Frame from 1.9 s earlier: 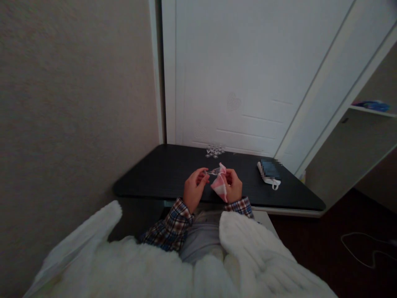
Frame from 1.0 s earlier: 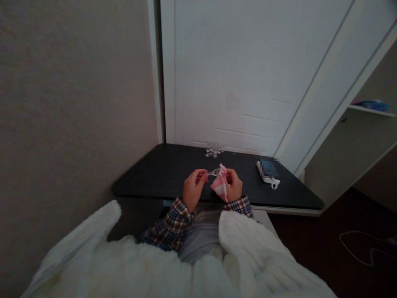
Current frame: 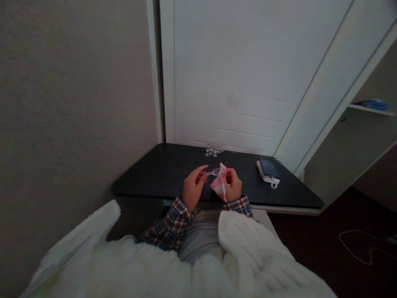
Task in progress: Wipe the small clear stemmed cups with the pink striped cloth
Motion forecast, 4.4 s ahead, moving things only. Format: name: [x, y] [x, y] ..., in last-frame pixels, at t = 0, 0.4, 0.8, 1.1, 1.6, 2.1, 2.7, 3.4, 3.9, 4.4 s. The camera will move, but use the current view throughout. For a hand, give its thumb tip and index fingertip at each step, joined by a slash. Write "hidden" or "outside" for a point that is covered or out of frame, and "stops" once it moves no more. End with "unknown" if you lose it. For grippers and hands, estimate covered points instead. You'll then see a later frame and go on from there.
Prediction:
left hand: [207, 175]/[209, 168] [208, 178]/[210, 167] [210, 176]/[210, 172] [209, 177]/[210, 171] [210, 177]/[211, 169] [210, 179]/[209, 171] [210, 179]/[209, 171] [212, 182]/[211, 175] [213, 184]/[212, 177] [215, 184]/[216, 179]

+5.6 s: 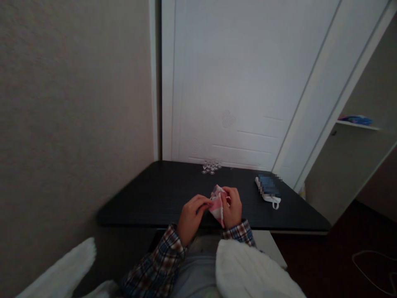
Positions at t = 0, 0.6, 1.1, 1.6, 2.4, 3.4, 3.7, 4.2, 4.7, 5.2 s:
left hand: [208, 205]/[215, 206] [209, 207]/[214, 206] [205, 200]/[208, 197] [203, 198]/[205, 193] [205, 200]/[206, 194] [206, 200]/[206, 192] [207, 201]/[208, 194] [206, 200]/[207, 194] [206, 200]/[207, 195] [207, 200]/[209, 204]

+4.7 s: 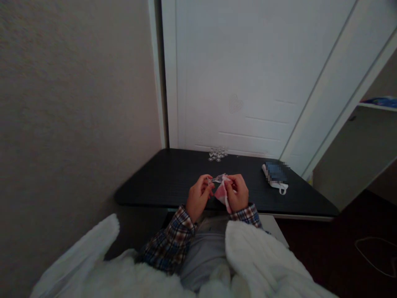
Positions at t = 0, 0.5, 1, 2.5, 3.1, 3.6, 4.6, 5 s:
left hand: [213, 184]/[214, 179] [214, 184]/[216, 188] [213, 184]/[213, 176] [214, 185]/[214, 183] stops
right hand: [227, 182]/[225, 180] [228, 182]/[228, 180] [225, 182]/[225, 182] [223, 185]/[220, 183] [222, 185]/[220, 185] [226, 184]/[220, 180] [224, 184]/[219, 181] [222, 185]/[219, 186]

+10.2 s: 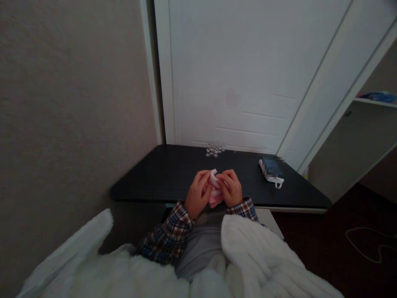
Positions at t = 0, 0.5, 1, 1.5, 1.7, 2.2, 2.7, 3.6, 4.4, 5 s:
left hand: [211, 185]/[215, 172] [208, 183]/[209, 171] [209, 182]/[211, 171] [210, 182]/[215, 178] [211, 182]/[216, 179] [211, 183]/[210, 175] [211, 182]/[211, 177] [205, 181]/[212, 180] [204, 180]/[210, 181] [209, 180]/[211, 177]
right hand: [221, 181]/[214, 178] [217, 182]/[212, 176] [220, 180]/[219, 180] [222, 180]/[220, 180] [223, 180]/[220, 180] [222, 180]/[218, 180] [218, 183]/[213, 181] [209, 187]/[212, 172] [215, 184]/[218, 172] [213, 182]/[220, 170]

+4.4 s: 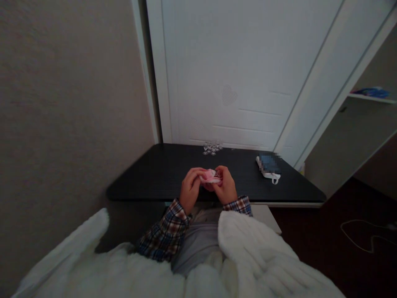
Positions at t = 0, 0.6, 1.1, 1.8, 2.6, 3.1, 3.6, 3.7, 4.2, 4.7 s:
left hand: [201, 178]/[207, 178] [206, 178]/[208, 174] [205, 178]/[205, 172] [199, 172]/[199, 167] [210, 178]/[212, 178] [204, 175]/[206, 166] [203, 174]/[207, 172] [201, 173]/[205, 172] [212, 179]/[212, 171] [208, 174]/[210, 171]
right hand: [212, 182]/[215, 170] [211, 180]/[217, 167] [219, 176]/[218, 176] [212, 183]/[211, 168] [222, 174]/[222, 169] [218, 178]/[215, 176] [219, 177]/[216, 172] [217, 177]/[214, 172] [215, 178]/[213, 174] [218, 177]/[216, 173]

